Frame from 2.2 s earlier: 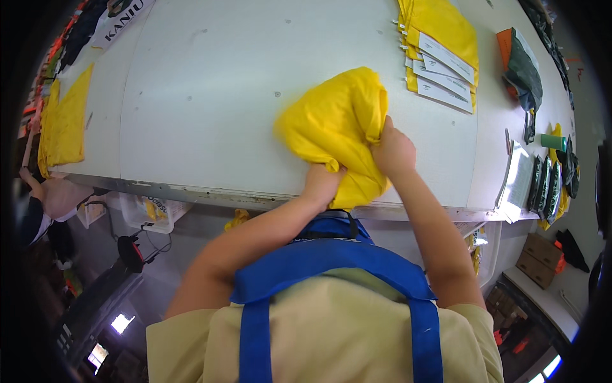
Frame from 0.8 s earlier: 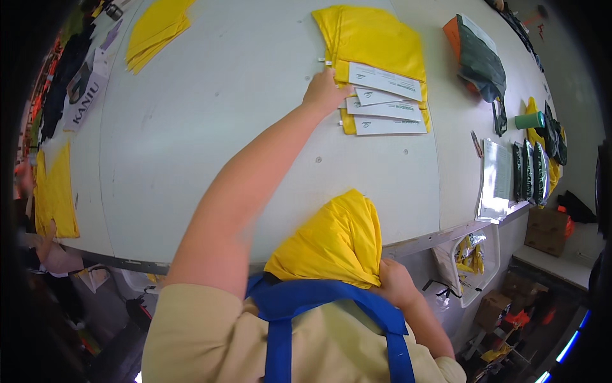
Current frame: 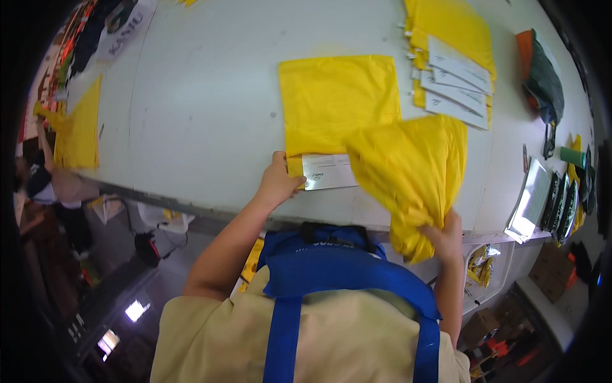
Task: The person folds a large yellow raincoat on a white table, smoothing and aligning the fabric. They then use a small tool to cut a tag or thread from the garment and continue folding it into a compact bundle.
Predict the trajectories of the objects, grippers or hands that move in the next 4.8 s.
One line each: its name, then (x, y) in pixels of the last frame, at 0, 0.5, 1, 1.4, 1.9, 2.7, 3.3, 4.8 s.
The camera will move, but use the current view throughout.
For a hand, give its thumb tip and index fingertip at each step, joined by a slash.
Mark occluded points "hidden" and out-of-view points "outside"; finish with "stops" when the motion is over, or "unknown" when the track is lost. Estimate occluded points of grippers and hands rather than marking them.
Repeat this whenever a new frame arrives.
yellow raincoat: (416, 174) (386, 155) (312, 229) (320, 245) (355, 220) (356, 242) (350, 241) (341, 198)
yellow zip bag with printed card: (339, 110) (287, 147) (267, 171) (267, 171) (295, 149) (267, 216) (285, 219) (317, 161)
left hand: (305, 174)/(289, 156) (282, 180)/(276, 182) (286, 187)/(294, 157) (297, 221)/(306, 204) (294, 171)/(303, 159) (338, 242)/(351, 234) (359, 226)/(364, 223) (323, 200)/(323, 160)
right hand: (420, 225)/(426, 202) (394, 192)/(400, 175) (369, 254)/(367, 227) (369, 272)/(363, 237) (394, 255)/(395, 233) (356, 221)/(365, 206) (357, 213)/(366, 190) (356, 168)/(354, 151)

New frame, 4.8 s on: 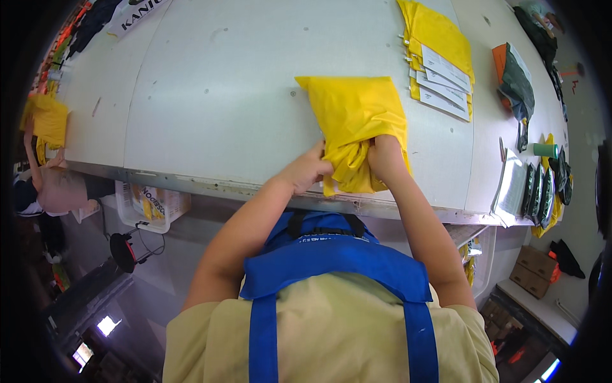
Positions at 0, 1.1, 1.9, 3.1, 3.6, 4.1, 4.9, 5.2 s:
yellow raincoat: (354, 170) (348, 175) (340, 182) hidden hidden (333, 184) (318, 108) (342, 134)
yellow zip bag with printed card: (356, 113) (349, 103) (335, 107) (350, 103) (340, 109) (328, 109) (361, 130) (360, 168)
left hand: (341, 167)/(337, 136) (333, 167)/(336, 138) (328, 167)/(327, 150) (368, 166)/(375, 158) (328, 175)/(316, 145) (318, 181)/(305, 149) (335, 154)/(320, 123) (330, 142)/(321, 130)
right hand: (369, 141)/(366, 128) (334, 135)/(337, 117) (319, 149)/(318, 125) unknown

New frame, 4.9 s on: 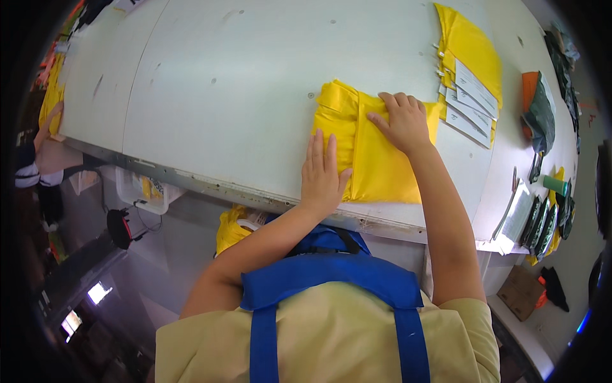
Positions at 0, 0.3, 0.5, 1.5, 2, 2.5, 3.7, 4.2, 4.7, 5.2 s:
yellow raincoat: (335, 115) (357, 145) (360, 150) (360, 183) (360, 186) (366, 190) (359, 203) (368, 168) (363, 175) (362, 167)
yellow zip bag with printed card: (382, 158) (382, 197) (381, 197) (393, 211) (395, 211) (400, 217) (396, 212) (414, 181) (410, 172) (405, 166)
left hand: (347, 168)/(336, 134) (343, 153)/(335, 136) (347, 138)/(341, 141) (363, 143)/(363, 145) (355, 161)/(362, 170) (377, 172)/(378, 162) (356, 158)/(356, 156) (347, 165)/(346, 165) (345, 170)/(339, 165) (343, 174)/(337, 168)
right hand: (374, 116)/(387, 96) (382, 133)/(393, 117) (378, 126)/(382, 115) (390, 154)/(389, 140) (382, 149)/(381, 135) (391, 161)/(389, 146) (385, 137)/(398, 127) (347, 213)/(344, 188) (363, 178)/(355, 163) (356, 181)/(351, 163)

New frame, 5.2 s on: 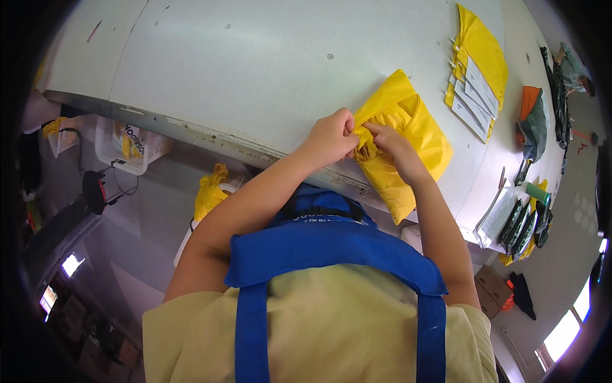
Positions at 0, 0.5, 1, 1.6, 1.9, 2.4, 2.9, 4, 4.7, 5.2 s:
yellow raincoat: (375, 136) (388, 121) (387, 120) hidden hidden hidden hidden hidden hidden hidden
yellow zip bag with printed card: (419, 142) (415, 144) (417, 145) (416, 147) (415, 152) (416, 152) (416, 154) (420, 149) (460, 187) (479, 302)
left hand: (356, 139)/(350, 133) (354, 145)/(354, 131) (352, 145)/(353, 128) (377, 116)/(373, 113) (378, 122)/(377, 118) (382, 130)/(381, 123) (384, 125)/(382, 120) (360, 164)/(375, 140) (434, 221)/(438, 208) (369, 211)/(372, 192)
right hand: (368, 149)/(363, 130) (356, 150)/(360, 139) (362, 146)/(363, 136) (350, 146)/(375, 108) (371, 136)/(390, 106) (374, 163)/(382, 152) (372, 155)/(374, 154) (403, 121)/(403, 120) (433, 229)/(460, 220) (452, 277)/(446, 274)

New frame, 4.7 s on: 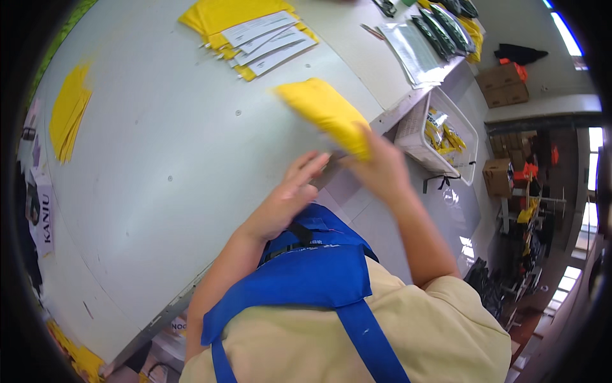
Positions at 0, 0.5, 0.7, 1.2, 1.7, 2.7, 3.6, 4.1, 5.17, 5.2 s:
yellow zip bag with printed card: (325, 113) (497, 123) hidden hidden hidden hidden hidden hidden hidden hidden
yellow raincoat: (227, 298) (227, 298) (227, 298) (315, 314) (305, 345) hidden (108, 107) (100, 116) (107, 155) (110, 155)
left hand: (308, 187)/(318, 159) (299, 216)/(291, 200) (297, 249)/(291, 243) (316, 279)/(310, 281) (336, 305)/(333, 308) unknown
right hand: (352, 163)/(363, 127) (455, 137)/(450, 140) (373, 181)/(367, 179) (323, 217)/(322, 216) (305, 284)/(284, 296) unknown

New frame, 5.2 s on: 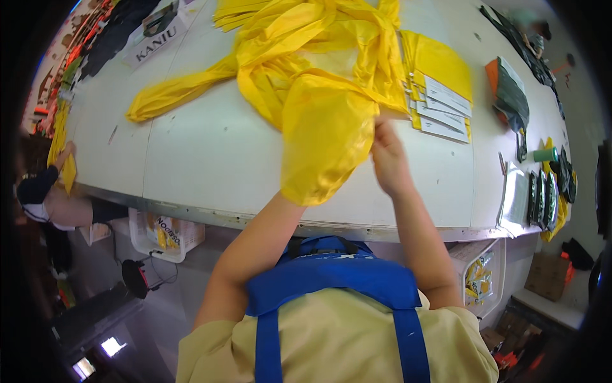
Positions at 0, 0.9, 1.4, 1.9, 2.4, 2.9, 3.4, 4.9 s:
yellow raincoat: (316, 75) (307, 118) (304, 110) (303, 107) (308, 93) (308, 88) (307, 93) (333, 125)
yellow zip bag with printed card: (443, 73) (443, 73) (443, 75) (441, 74) (479, 98) (483, 73) (439, 73) (439, 73)
left hand: (343, 133)/(346, 104) (296, 230)/(298, 213) (297, 229)/(292, 213) (298, 228)/(292, 212) (300, 220)/(294, 203) (306, 215)/(299, 197) (307, 198)/(298, 184) (318, 221)/(318, 206)
right hand: (367, 133)/(362, 120) (411, 147)/(419, 134) (413, 87)/(424, 74) (442, 93)/(445, 90) (540, 96)/(531, 87) (526, 74)/(521, 69) (395, 136)/(404, 111) (356, 237)/(355, 223)

